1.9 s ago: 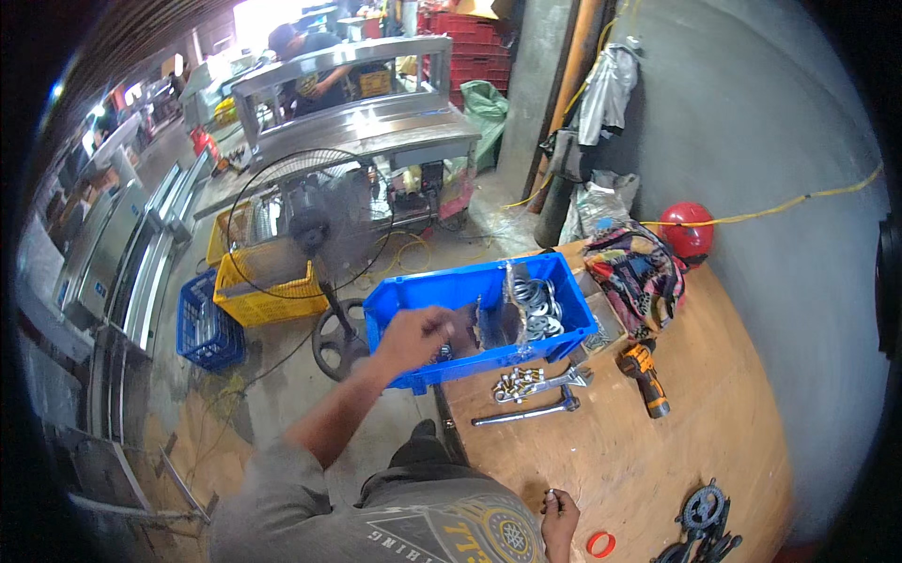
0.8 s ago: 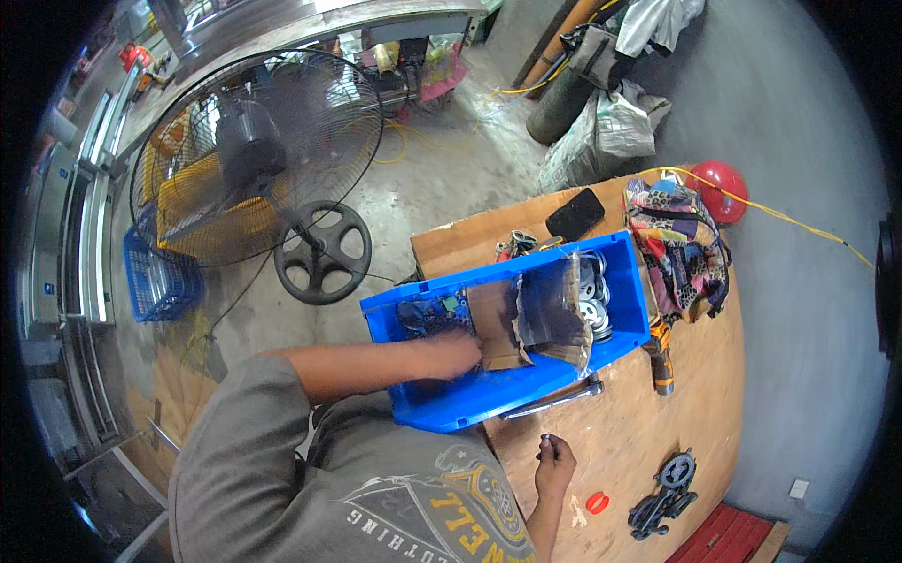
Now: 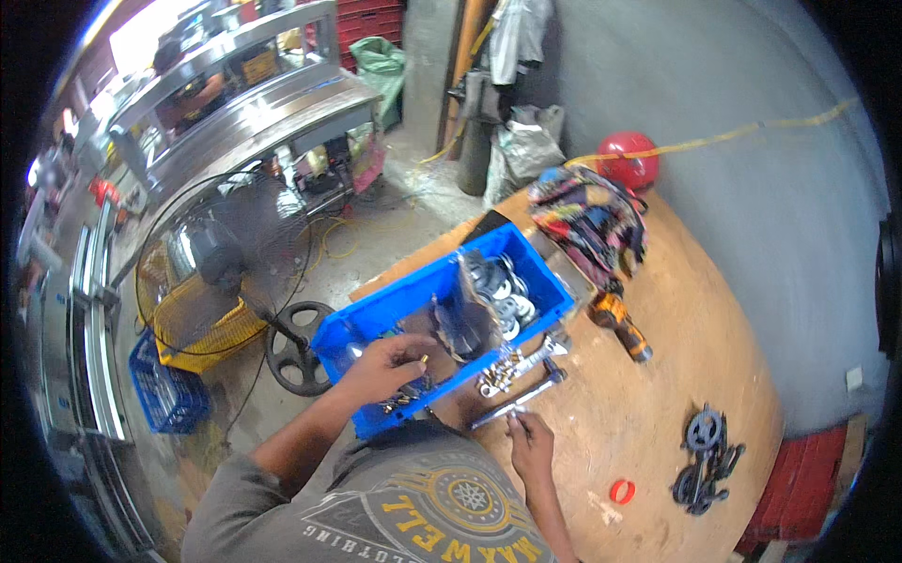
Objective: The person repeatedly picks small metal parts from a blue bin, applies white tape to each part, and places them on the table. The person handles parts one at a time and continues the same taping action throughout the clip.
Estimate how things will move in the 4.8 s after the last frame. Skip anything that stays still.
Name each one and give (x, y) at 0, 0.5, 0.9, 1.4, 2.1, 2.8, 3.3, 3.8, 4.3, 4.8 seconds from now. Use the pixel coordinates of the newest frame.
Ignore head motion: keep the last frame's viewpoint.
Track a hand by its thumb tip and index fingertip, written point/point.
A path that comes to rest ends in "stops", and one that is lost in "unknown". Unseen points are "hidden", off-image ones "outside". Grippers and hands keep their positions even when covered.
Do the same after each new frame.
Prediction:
roll of white thread seal tape: (516, 414) (540, 388) (548, 398) (560, 400) (542, 409) (532, 404) (527, 415) (540, 403) (540, 407) (535, 409)
small brass threaded fitting: (424, 362) (521, 405) (532, 418) (531, 419) (525, 422) (509, 397) (515, 402) (522, 421) (521, 430) (527, 433)
left hand: (426, 371)/(430, 355) (523, 420)/(519, 409) (524, 412)/(529, 408) (537, 428)/(533, 415) (526, 428)/(521, 410) (512, 404)/(517, 371) (512, 416)/(526, 395) (517, 426)/(525, 412) (518, 438)/(531, 411) (519, 438)/(527, 423)
right hand: (511, 419)/(510, 416) (526, 411)/(518, 402) (530, 430)/(529, 405) (534, 435)/(535, 411) (526, 430)/(541, 388) (523, 426)/(545, 381) (516, 437)/(539, 393) (525, 425)/(524, 411) (530, 429)/(525, 419) (529, 432)/(524, 420)

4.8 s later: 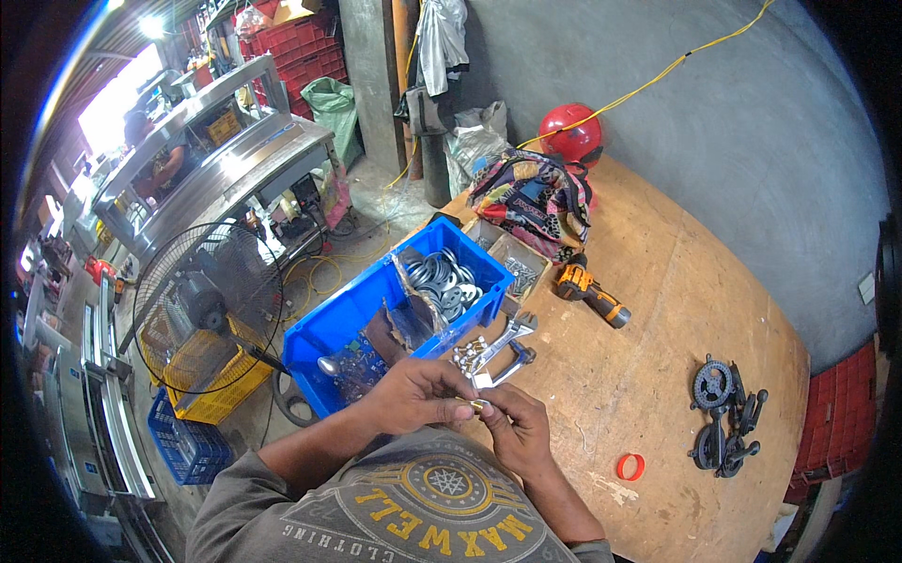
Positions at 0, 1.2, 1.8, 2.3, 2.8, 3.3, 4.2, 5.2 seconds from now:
roll of white thread seal tape: (482, 381) (488, 385) (484, 391) (475, 392) (473, 386) (485, 397) (493, 366) (454, 372)
small brass threaded fitting: (474, 405) (473, 414) (469, 404) (467, 362) (459, 350) (470, 369) (482, 399) hidden
left hand: (464, 412)/(473, 396) (462, 413)/(469, 403) (463, 402)/(455, 391) (461, 365)/(448, 359) (448, 345)/(443, 349) (472, 373)/(462, 371) (482, 417)/(476, 404) (438, 381)/(434, 371)
right hand: (479, 406)/(473, 395) (477, 416)/(474, 399) (473, 411)/(479, 372) (470, 409)/(489, 355) (467, 406)/(485, 357) (481, 415)/(490, 365) (503, 373)/(494, 342) (455, 399)/(457, 344)

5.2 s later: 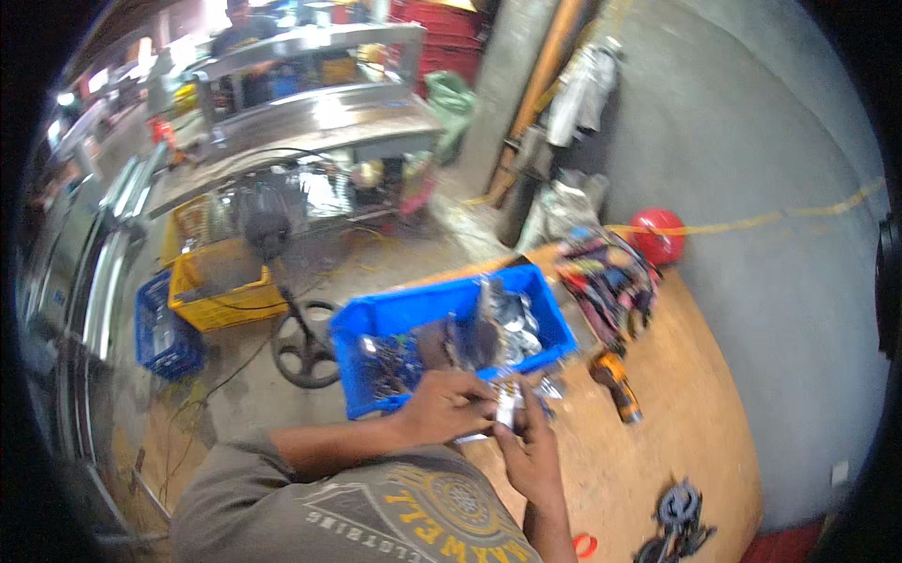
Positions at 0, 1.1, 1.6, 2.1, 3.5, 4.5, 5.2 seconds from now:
roll of white thread seal tape: (507, 407) (504, 334) (479, 359) (495, 382) (502, 395) (519, 405) (513, 400)
left hand: (493, 409)/(492, 399) (479, 406)/(479, 395) (465, 419)/(465, 405) (480, 404)/(482, 395) (478, 408)/(479, 400) (499, 402)/(498, 391) (488, 417)/(489, 406)
right hand: (498, 430)/(521, 384) (515, 358)/(510, 338) (485, 366)/(479, 338) (513, 386)/(503, 354) (498, 411)/(510, 372) (507, 410)/(514, 377) (526, 393)/(532, 375)

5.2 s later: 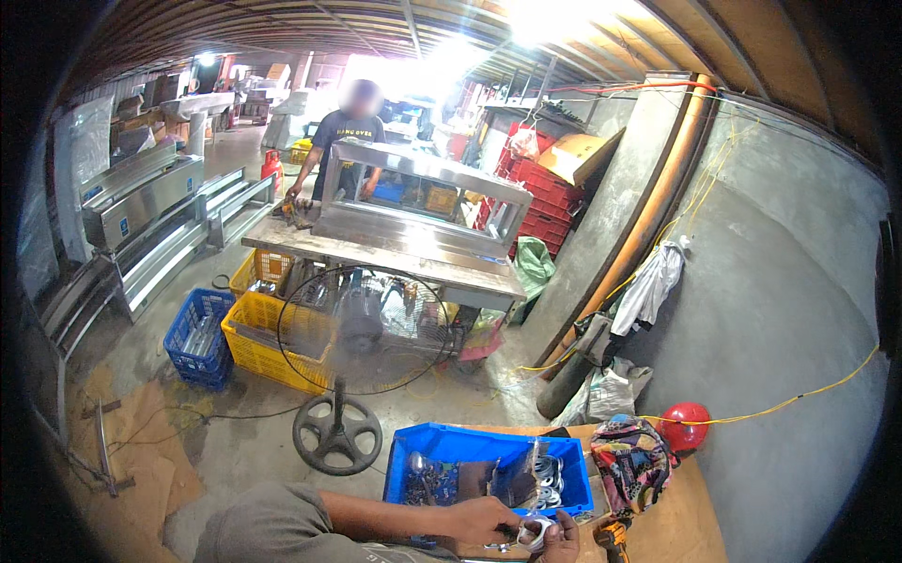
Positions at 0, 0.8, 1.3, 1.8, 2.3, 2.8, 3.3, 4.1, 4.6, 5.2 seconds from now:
roll of white thread seal tape: (534, 533) (512, 540) (548, 529) (593, 531) (585, 540) outside outside outside outside (539, 545)
small brass threaded fitting: hidden hidden hidden (575, 533) (567, 535) (589, 518) hidden hidden hidden hidden
left hand: (511, 541)/(513, 534) (503, 526)/(502, 531) (526, 529)/(541, 516) (555, 531)/(586, 522) (559, 536)/(570, 531) (578, 530)/(581, 524) (515, 551)/(524, 543) (417, 506)/(417, 507) (422, 504)/(426, 503) (469, 516)/(473, 505)
right hand: (549, 529)/(555, 518) (496, 538)/(507, 527) (523, 540)/(528, 533) (565, 541)/(572, 529) (566, 544)/(569, 541) outside outside outside outside (520, 550)/(519, 547)

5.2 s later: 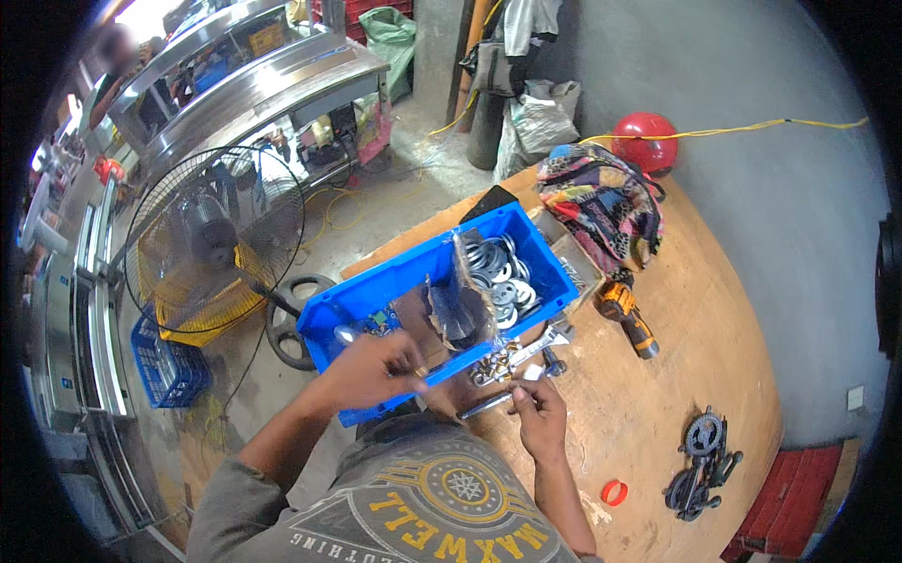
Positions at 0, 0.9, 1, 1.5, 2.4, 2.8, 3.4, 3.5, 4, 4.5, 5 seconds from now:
roll of white thread seal tape: (533, 374) (552, 402) (554, 405) (560, 414) (559, 418) (559, 406) (522, 417) (522, 417) (518, 415) (523, 428) (539, 402)
small brass threaded fitting: (421, 380) (509, 423) (511, 424) (518, 438) (519, 443) (521, 440) (520, 394) (520, 393) (509, 394) (506, 399) (505, 422)
left hand: (424, 391)/(422, 370) (514, 441)/(512, 418) (517, 441)/(513, 418) (520, 451)/(523, 420) (522, 458)/(524, 425) (521, 454)/(530, 417) (523, 404)/(526, 385) (520, 402)/(524, 384) (506, 403)/(508, 386) (499, 409)/(505, 378) (505, 430)/(500, 395)
right hand: (512, 393)/(510, 386) (516, 454)/(517, 421) (522, 460)/(519, 423) (534, 468)/(520, 428) (531, 474)/(524, 432) (523, 449)/(538, 410) (515, 433)/(541, 375) (518, 432)/(542, 375) (507, 432)/(522, 384) (516, 449)/(536, 385) (550, 424)/(560, 350)

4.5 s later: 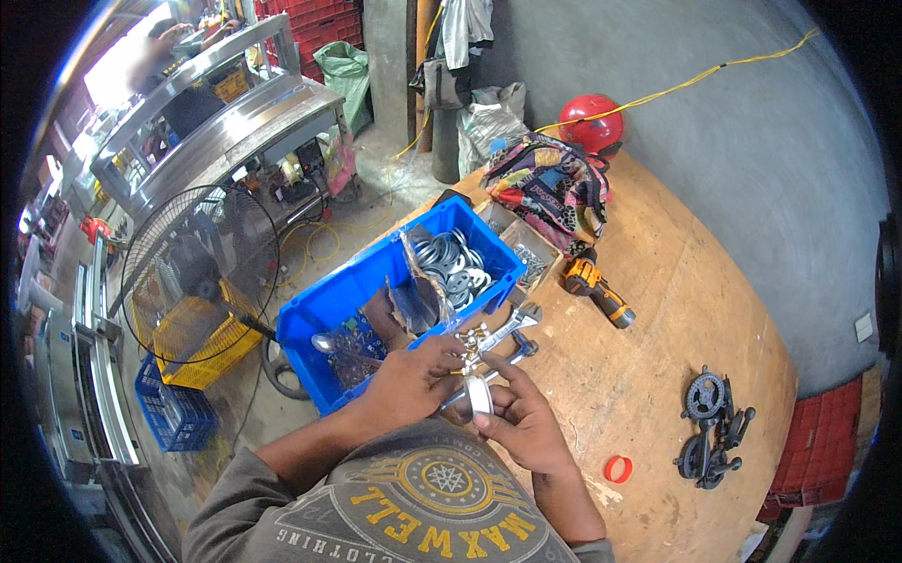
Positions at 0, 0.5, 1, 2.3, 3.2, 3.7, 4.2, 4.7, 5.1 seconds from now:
roll of white thread seal tape: (479, 396) (485, 364) (465, 368) (485, 359) (468, 387) (483, 363) (484, 350) (486, 356) (488, 363)
small brass threaded fitting: (462, 372) (467, 396) (457, 385) (470, 408) (474, 394) (476, 387) (476, 396) stops
left hand: (458, 383)/(458, 351) (468, 403)/(457, 369) (456, 394)/(431, 379) (461, 416)/(448, 407) (451, 375)/(444, 365) (468, 396)/(465, 388) (470, 406)/(464, 397) (471, 406)/(468, 396) (469, 410)/(457, 400)
right hand: (474, 416)/(487, 353) (494, 380)/(502, 314) (485, 389)/(474, 339) (524, 360)/(508, 304) (489, 395)/(480, 338) (519, 361)/(503, 306) (490, 347)/(488, 303) (485, 362)/(482, 321) (481, 372)/(480, 333)

